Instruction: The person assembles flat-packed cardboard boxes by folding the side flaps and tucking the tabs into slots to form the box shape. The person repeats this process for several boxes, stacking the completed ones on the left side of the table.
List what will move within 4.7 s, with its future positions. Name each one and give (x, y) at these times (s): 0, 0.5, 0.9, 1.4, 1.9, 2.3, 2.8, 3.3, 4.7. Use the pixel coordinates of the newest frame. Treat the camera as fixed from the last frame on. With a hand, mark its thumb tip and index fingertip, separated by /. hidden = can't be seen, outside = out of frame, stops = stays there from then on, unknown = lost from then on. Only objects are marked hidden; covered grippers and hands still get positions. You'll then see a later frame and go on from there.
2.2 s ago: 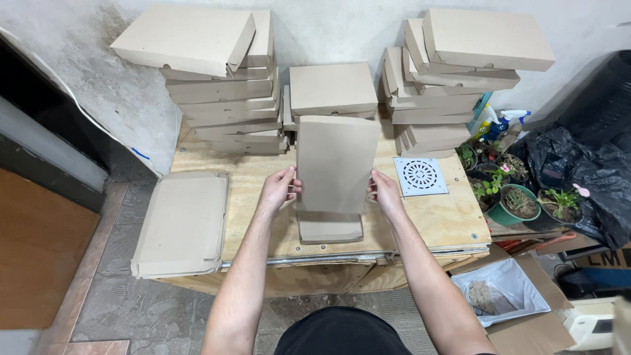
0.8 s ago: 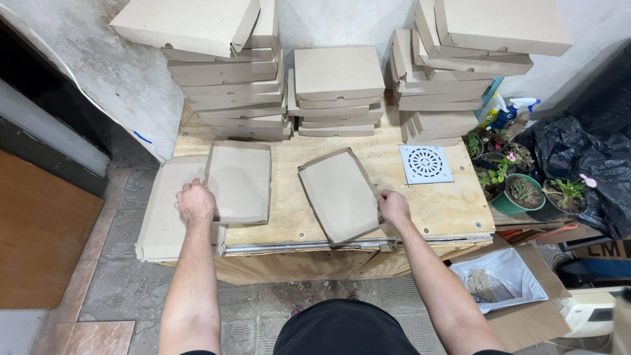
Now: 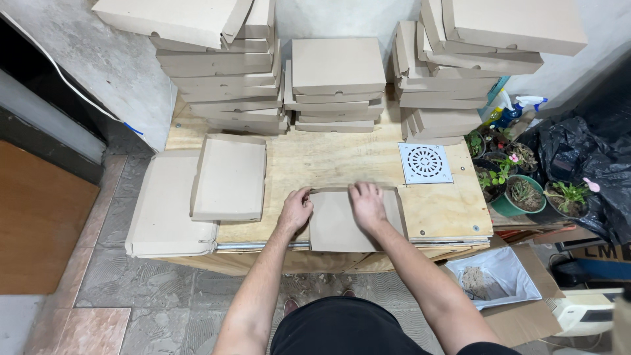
shallow cardboard box half: (356, 219) (355, 215) (355, 218) (356, 213) (364, 224) (346, 235) (346, 235) (349, 234) (361, 220)
left hand: (309, 202)/(311, 190) (310, 204)/(311, 190) (308, 206)/(307, 190) (305, 209)/(305, 193) (309, 205)/(310, 203) (310, 200)/(308, 190) stops
right hand: (353, 198)/(349, 190) (324, 203)/(315, 189) (324, 204)/(316, 193) (338, 200)/(346, 181) (335, 207)/(333, 203) (314, 216)/(318, 196) (315, 211)/(316, 188) (315, 207)/(318, 189) (312, 217)/(313, 208)

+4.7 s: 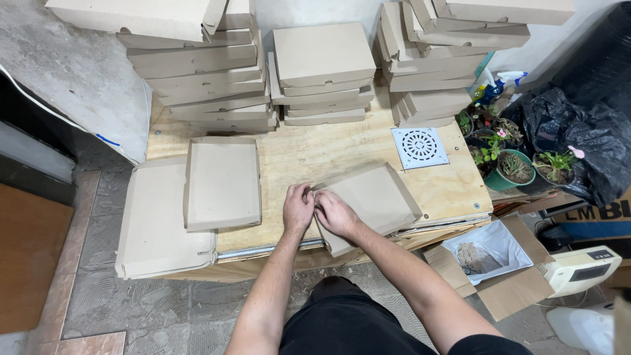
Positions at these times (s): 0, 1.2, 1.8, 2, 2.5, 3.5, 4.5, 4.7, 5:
shallow cardboard box half: (367, 207) (368, 207) (368, 207) (368, 207) (368, 208) (376, 208) (357, 226) stops
left hand: (310, 192)/(309, 184) (312, 196)/(314, 188) (310, 197)/(313, 187) (313, 198)/(315, 188) (314, 200)/(313, 187) (321, 202)/(316, 210) (314, 196)/(316, 186) (312, 197)/(314, 184) (308, 200)/(306, 187)
right hand: (315, 210)/(314, 200) (320, 203)/(317, 186) (321, 202)/(318, 187) (321, 203)/(316, 187) (320, 203)/(315, 188) (355, 183)/(355, 178) (320, 200)/(318, 184) stops

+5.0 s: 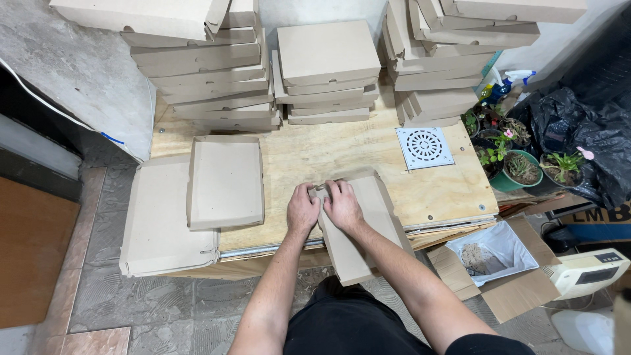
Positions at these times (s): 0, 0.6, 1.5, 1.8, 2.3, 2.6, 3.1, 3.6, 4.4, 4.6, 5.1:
shallow cardboard box half: (362, 227) (379, 216) (370, 218) (363, 207) (352, 178) (339, 154) (330, 187) stops
left hand: (313, 199)/(312, 185) (325, 193)/(319, 206) (310, 193)/(314, 183) (306, 194)/(306, 182) (288, 159)/(291, 156) (291, 162)/(289, 165) (297, 215)/(291, 189) (302, 219)/(300, 175) (314, 218)/(316, 166) (315, 218)/(318, 168) (318, 217)/(324, 185)
right hand: (327, 199)/(326, 182) (339, 192)/(338, 179) (325, 201)/(327, 184) (374, 183)/(382, 173) (405, 153)/(399, 151) (393, 149)/(391, 144) (366, 196)/(373, 177) (355, 205)/(354, 166) (328, 215)/(324, 165) (342, 209)/(344, 162) (362, 188)/(378, 172)

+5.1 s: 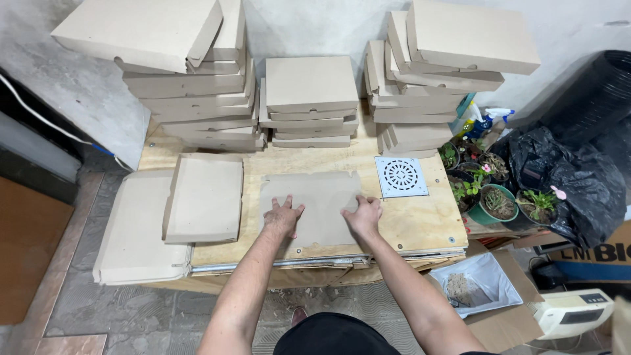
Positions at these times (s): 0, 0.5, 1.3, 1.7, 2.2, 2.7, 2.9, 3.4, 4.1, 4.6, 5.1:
shallow cardboard box half: (205, 198) (205, 198) (205, 198) (205, 198) (202, 207) (242, 198) (242, 198) (242, 198) (254, 189) (259, 193) (301, 234)
shallow cardboard box half: (312, 208) (316, 203) (273, 168) (165, 195) (156, 214) (165, 221) (161, 221) (160, 221) (152, 219) stops
left hand: (294, 238)/(304, 207) (299, 223)/(300, 197) (217, 178)/(221, 173) (114, 214)/(111, 206) (110, 224)/(104, 219) (123, 226)/(117, 219) (124, 230)/(116, 221) (128, 229)/(120, 217) (174, 212)/(180, 204) (252, 211)/(243, 198) (281, 210)/(286, 208)
right hand: (340, 212)/(358, 198) (358, 198)/(360, 186) (300, 178)/(308, 176) (210, 212)/(208, 208) (226, 246)/(228, 243) (200, 234)/(211, 225) (176, 241)/(197, 223) (162, 247)/(180, 229) (236, 225)/(239, 216) (253, 238)/(254, 232) (331, 204)/(332, 197)

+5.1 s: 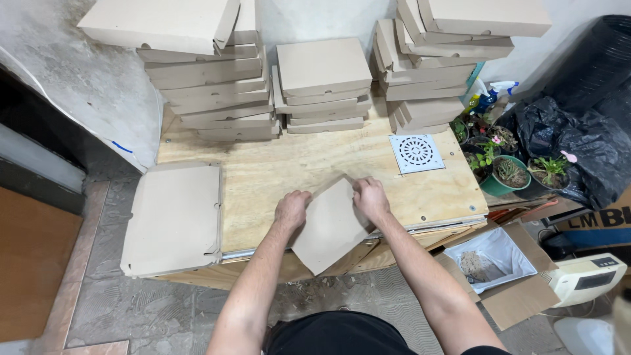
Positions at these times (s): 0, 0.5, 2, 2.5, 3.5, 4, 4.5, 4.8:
shallow cardboard box half: (330, 223) (360, 245) (390, 232) (398, 242) (402, 240) (373, 230) (371, 259) (379, 264)
left hand: (307, 201)/(311, 199) (346, 202)/(354, 194) (340, 215)/(338, 208) (348, 207)/(347, 207) (343, 209)/(342, 208) (329, 207)/(322, 208) (359, 204)/(358, 199) (350, 205)/(350, 205)
right hand: (355, 192)/(355, 185) (366, 197)/(362, 193) (385, 196)/(382, 192) (362, 208)/(362, 209) (363, 208)/(369, 209) (405, 195)/(404, 192) (372, 202)/(370, 201) (362, 208)/(359, 208)

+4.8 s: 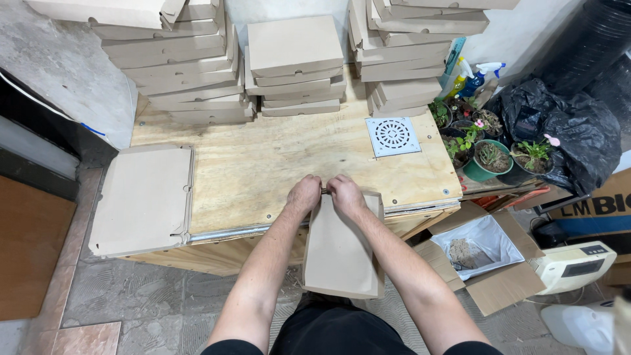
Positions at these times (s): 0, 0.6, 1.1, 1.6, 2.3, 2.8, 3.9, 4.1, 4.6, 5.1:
shallow cardboard box half: (343, 245) (336, 231) (341, 225) (353, 234) (342, 222) (335, 218) (320, 173) (319, 177) (317, 178) (311, 174)
left hand: (318, 186)/(319, 186) (294, 183)/(294, 182) (296, 186)/(295, 185) (318, 188)/(320, 188) (300, 190)/(302, 192) (287, 185)/(287, 189) (283, 200)/(282, 181) (280, 208)/(280, 182) (286, 204)/(292, 175) (298, 204)/(303, 158)
right hand: (331, 189)/(329, 189) (355, 185)/(356, 178) (358, 186)/(356, 180) (334, 196)/(332, 193) (361, 190)/(359, 191) (373, 187)/(377, 188) (360, 191)/(362, 176) (356, 194)/(360, 182) (349, 199)/(345, 177) (324, 205)/(323, 158)

